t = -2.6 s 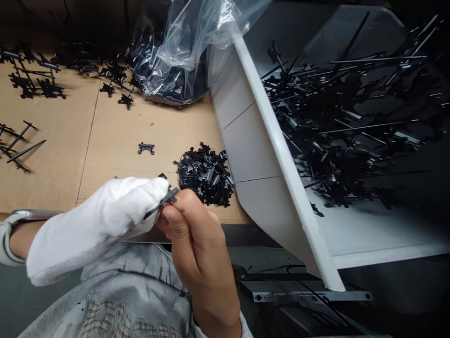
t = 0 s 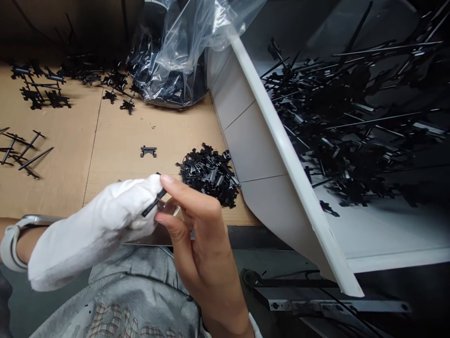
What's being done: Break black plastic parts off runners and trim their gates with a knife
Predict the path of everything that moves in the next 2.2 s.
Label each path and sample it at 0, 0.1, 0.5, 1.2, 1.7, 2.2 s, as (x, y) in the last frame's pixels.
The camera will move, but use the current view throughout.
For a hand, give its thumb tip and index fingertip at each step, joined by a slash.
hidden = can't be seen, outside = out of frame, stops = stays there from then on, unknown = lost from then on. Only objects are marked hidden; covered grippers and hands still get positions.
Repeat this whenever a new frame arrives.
utility knife: (169, 208) (173, 208) (204, 214) (202, 207) (236, 198) (249, 183)
small black plastic part: (155, 199) (156, 198) (160, 194) (168, 187) hidden hidden
right hand: (155, 213)/(148, 166) (159, 209)/(146, 167) (149, 202)/(161, 178) (168, 192)/(165, 183) (208, 174)/(208, 188) (224, 168)/(229, 167)

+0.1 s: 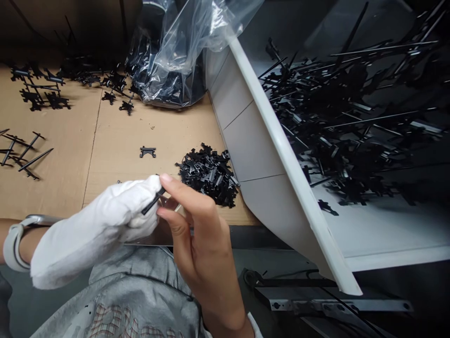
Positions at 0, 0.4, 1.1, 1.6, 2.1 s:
utility knife: (171, 208) (201, 213) (199, 206) (234, 197) (248, 183)
small black plastic part: (154, 198) (159, 194) (166, 188) hidden hidden
right hand: (157, 209)/(143, 167) (147, 202)/(159, 179) (166, 192)/(163, 183) (206, 174)/(206, 188) (222, 168)/(227, 166)

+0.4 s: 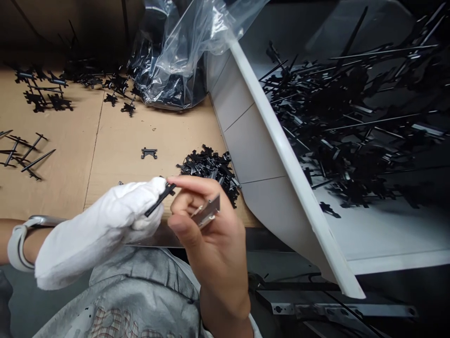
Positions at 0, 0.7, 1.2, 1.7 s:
utility knife: (204, 215) (202, 208) (236, 200) (250, 185)
small black plastic part: (161, 195) (168, 189) hidden hidden
left hand: (135, 205)/(159, 216) (175, 199)/(168, 222) (152, 153)/(139, 160) (143, 158)/(146, 155)
right hand: (150, 203)/(162, 180) (169, 194)/(166, 185) (208, 176)/(208, 190) (224, 170)/(229, 168)

